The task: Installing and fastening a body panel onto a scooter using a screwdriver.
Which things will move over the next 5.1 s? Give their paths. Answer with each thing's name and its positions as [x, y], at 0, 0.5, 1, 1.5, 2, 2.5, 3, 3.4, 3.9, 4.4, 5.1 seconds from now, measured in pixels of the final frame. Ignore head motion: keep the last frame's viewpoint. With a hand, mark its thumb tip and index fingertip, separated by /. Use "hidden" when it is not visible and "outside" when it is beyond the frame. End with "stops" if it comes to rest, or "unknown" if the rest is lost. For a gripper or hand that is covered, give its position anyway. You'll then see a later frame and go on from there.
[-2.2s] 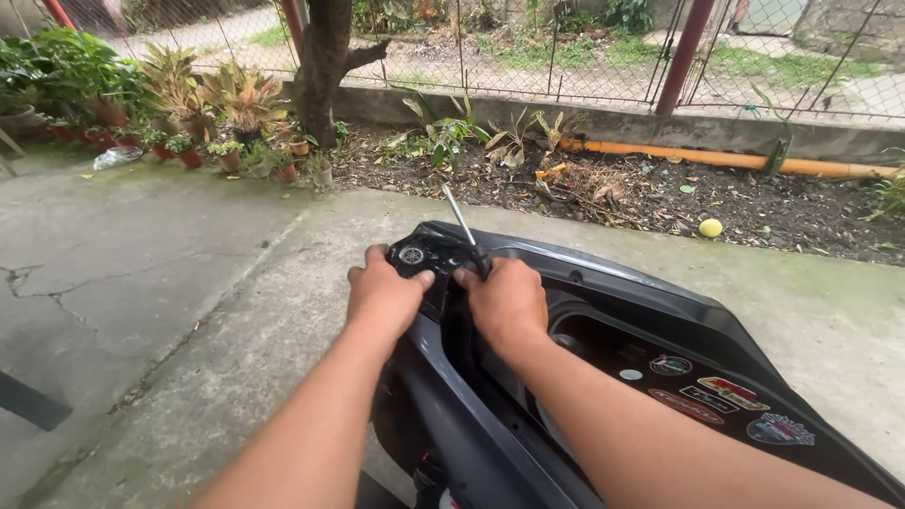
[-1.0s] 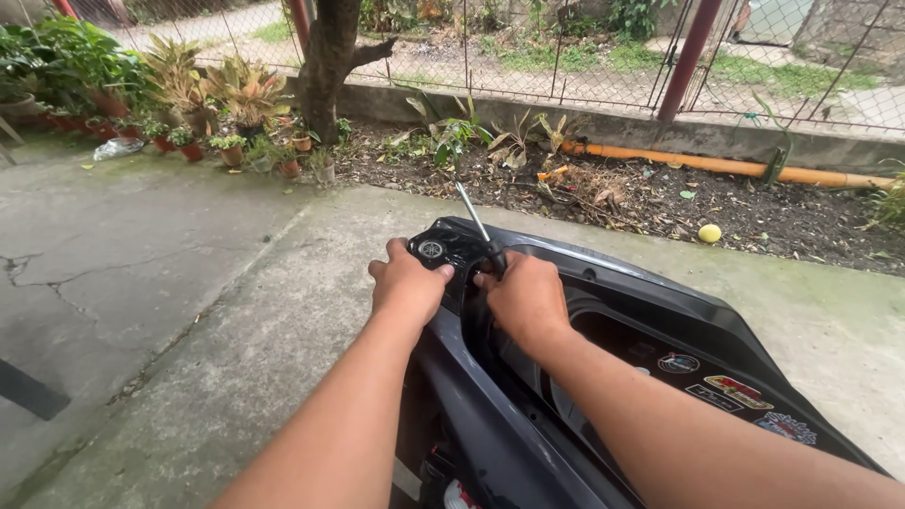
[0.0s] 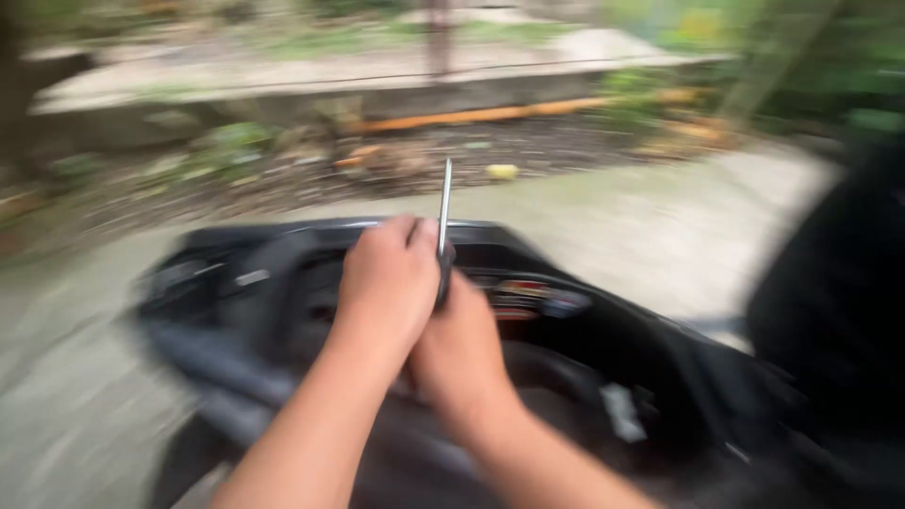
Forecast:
black-handled screwdriver: [443, 247] outside outside outside outside outside outside hidden hidden hidden hidden
silver L-shaped hex key: hidden hidden hidden outside outside outside hidden hidden hidden [472, 313] [396, 315]
left hand: [431, 226]/[421, 243] outside outside outside outside outside outside outside [535, 346]/[538, 342] [447, 328]/[441, 319] [368, 341]/[362, 323]
right hand: [400, 290]/[403, 288] outside outside outside outside outside outside outside [575, 340]/[563, 347] [498, 310]/[491, 314] [427, 308]/[422, 298]

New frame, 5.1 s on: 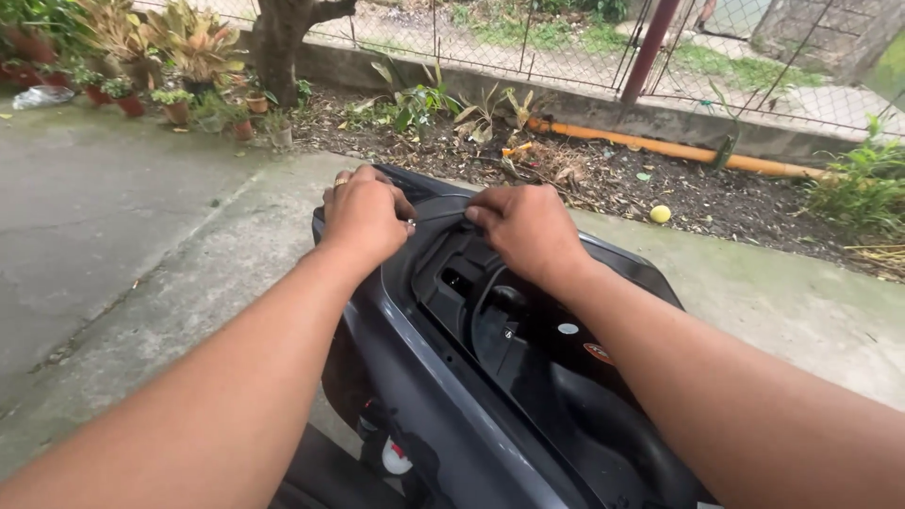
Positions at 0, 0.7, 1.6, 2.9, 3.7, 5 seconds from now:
silver L-shaped hex key: [444, 216] [441, 229] [464, 223] [460, 225] [454, 235] [440, 234]
left hand: [412, 234]/[414, 216] [428, 246]/[434, 225] [441, 232]/[455, 221] [445, 225]/[461, 219] [436, 225]/[444, 222] [419, 223]/[431, 224]
right hand: [471, 214]/[473, 206] [468, 209]/[462, 217] [463, 177]/[460, 220] [476, 224]/[509, 222] [452, 219]/[482, 246] [465, 244]/[483, 241]

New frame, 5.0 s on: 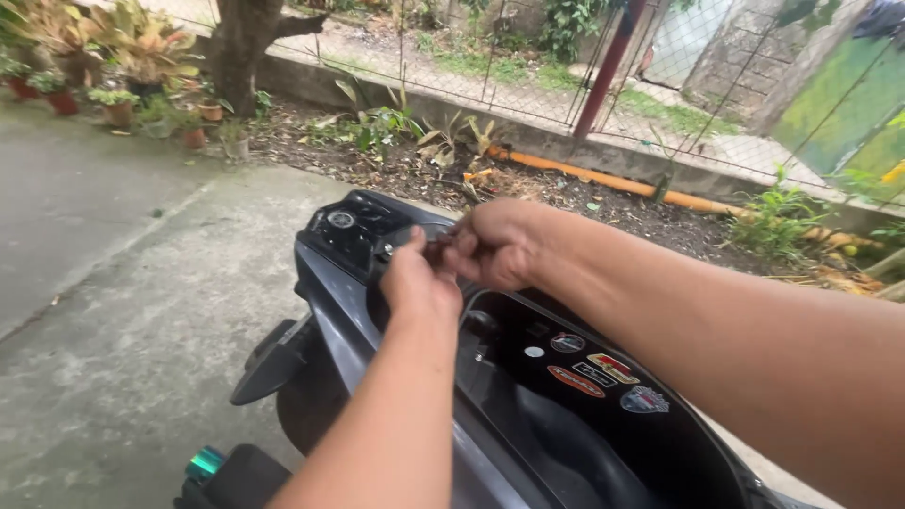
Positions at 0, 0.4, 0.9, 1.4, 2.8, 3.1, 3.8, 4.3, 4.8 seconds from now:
silver L-shaped hex key: [436, 242] [446, 246] [457, 235] [446, 240] [444, 229] [444, 229] [444, 229] [444, 229] [442, 222]
glossy black scooter panel with round emblem: [351, 228] [351, 228] [351, 228] [351, 228] [337, 209] [338, 212] [341, 209] [354, 205] [371, 206]
left hand: [417, 230]/[428, 232] [422, 234]/[429, 233] [420, 227]/[432, 228] [434, 220]/[454, 243] [305, 243]/[294, 227] [305, 244]/[299, 233] [342, 232]/[291, 212] [357, 228]/[307, 206] [376, 189]/[359, 166]
right hand: [468, 253]/[483, 250] [473, 249]/[463, 242] [463, 252]/[506, 249] [448, 234]/[487, 263] [367, 175]/[360, 173] [366, 187]/[367, 176] [376, 201]/[363, 172] [399, 177]/[392, 157] [441, 195]/[484, 231]

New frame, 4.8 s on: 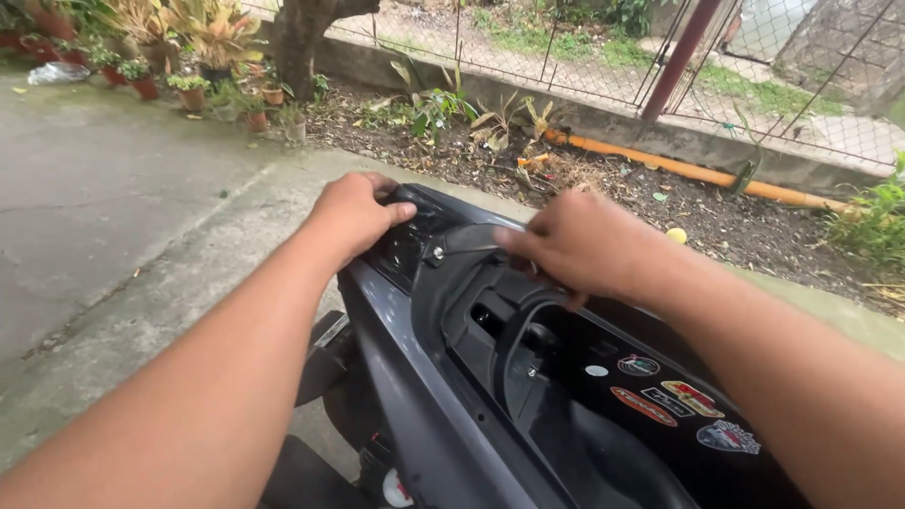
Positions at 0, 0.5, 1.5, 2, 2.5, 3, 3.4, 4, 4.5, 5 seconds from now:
silver L-shaped hex key: [485, 249] [480, 257] [483, 261] [512, 262] [496, 284] [472, 266] [459, 263] [531, 223] [468, 244] [525, 181]
glossy black scooter panel with round emblem: [404, 233] [399, 242] [410, 247] [431, 245] [434, 249] [438, 247] [435, 245] [424, 251] [401, 253] [419, 240]
left hand: [411, 214]/[391, 185] [406, 224]/[392, 196] [346, 240]/[361, 230] [380, 227]/[404, 224] [394, 187]/[434, 199] [434, 197]/[431, 187] [467, 154]/[482, 205] [391, 248]/[377, 228] [366, 261]/[351, 256] [419, 205]/[418, 189]
right hand: [491, 236]/[542, 279] [495, 250]/[523, 292] [472, 258]/[486, 267] [502, 258]/[512, 270] [388, 368]/[482, 315] [396, 337]/[465, 319] [388, 327]/[472, 261] [472, 261]/[507, 256] [436, 260]/[470, 243] [514, 224]/[529, 215]

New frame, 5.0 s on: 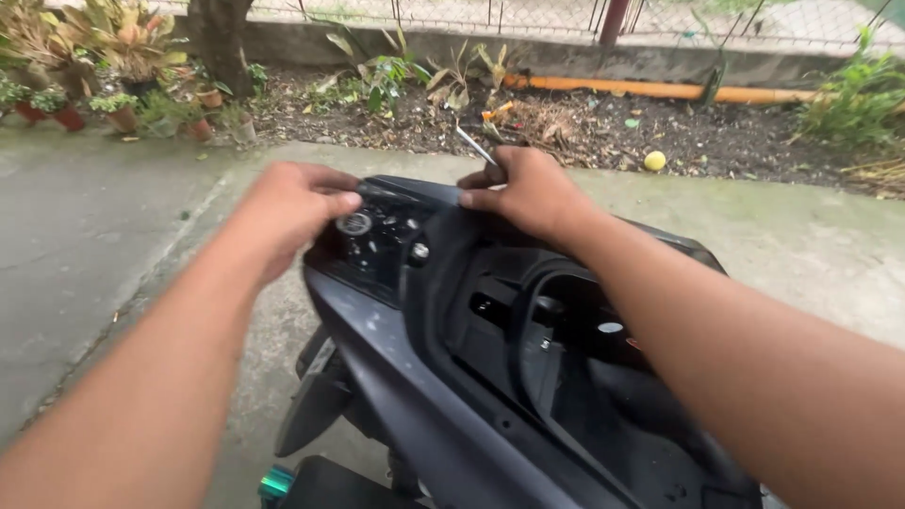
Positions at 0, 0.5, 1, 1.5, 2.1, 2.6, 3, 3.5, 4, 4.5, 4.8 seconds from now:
silver L-shaped hex key: [479, 148] [494, 149] [492, 150] [522, 172] [565, 187] [505, 168] [429, 180] [433, 208] [456, 175] [445, 138] [456, 146]
glossy black scooter panel with round emblem: [368, 238] [372, 235] [370, 237] [368, 253] [361, 242] [364, 253] [369, 257] [366, 259] [382, 238] [374, 228] [378, 223]
left hand: [358, 199]/[357, 181] [366, 197]/[367, 181] [364, 197]/[367, 183] [338, 222]/[320, 226] [364, 284]/[305, 280] [450, 348]/[294, 321] [411, 321]/[280, 304] [407, 326]/[297, 297] [379, 255]/[325, 267] [354, 260]/[331, 263] [357, 257]/[332, 260]
right hand: [468, 199]/[484, 186] [477, 200]/[502, 189] [474, 201]/[498, 190] [500, 221]/[533, 209] [547, 228]/[582, 209] [494, 223]/[517, 201] [426, 258]/[438, 205] [414, 266]/[457, 244] [434, 215]/[474, 212] [439, 203]/[456, 171] [445, 204]/[468, 179]

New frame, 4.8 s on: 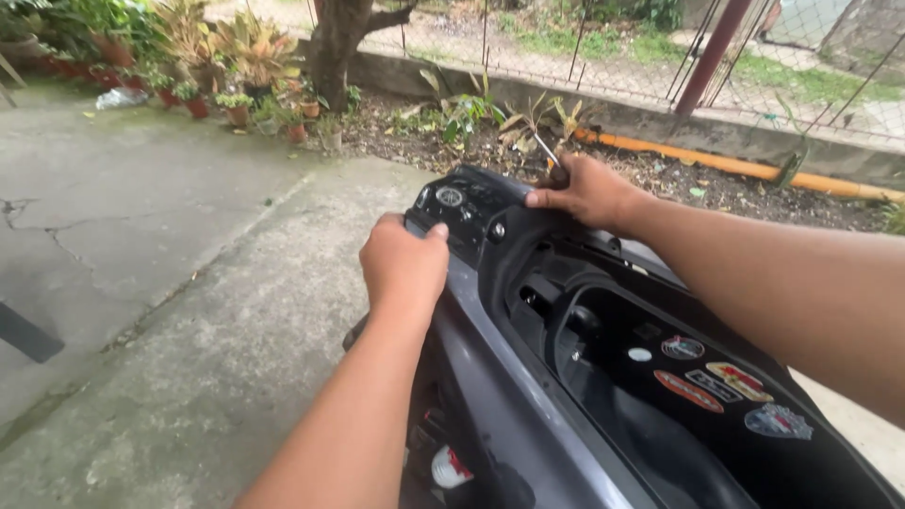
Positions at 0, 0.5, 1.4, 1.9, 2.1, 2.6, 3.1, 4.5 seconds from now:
silver L-shaped hex key: [549, 151] [548, 152] [541, 232] [538, 236] [535, 236] [531, 234] [515, 230] [543, 175]
left hand: [439, 229]/[414, 228] [450, 218]/[406, 216] [464, 182]/[456, 167] [470, 188]/[474, 173] [472, 176]/[478, 181] [471, 176]/[471, 173] [458, 166]/[464, 171] [455, 238]/[429, 254]
right hand: [527, 202]/[552, 186] [522, 198]/[557, 187] [557, 238]/[556, 228] [551, 240]/[555, 231] [549, 241]/[551, 233] [541, 238]/[535, 225] [523, 219]/[522, 236] [523, 203]/[543, 205]

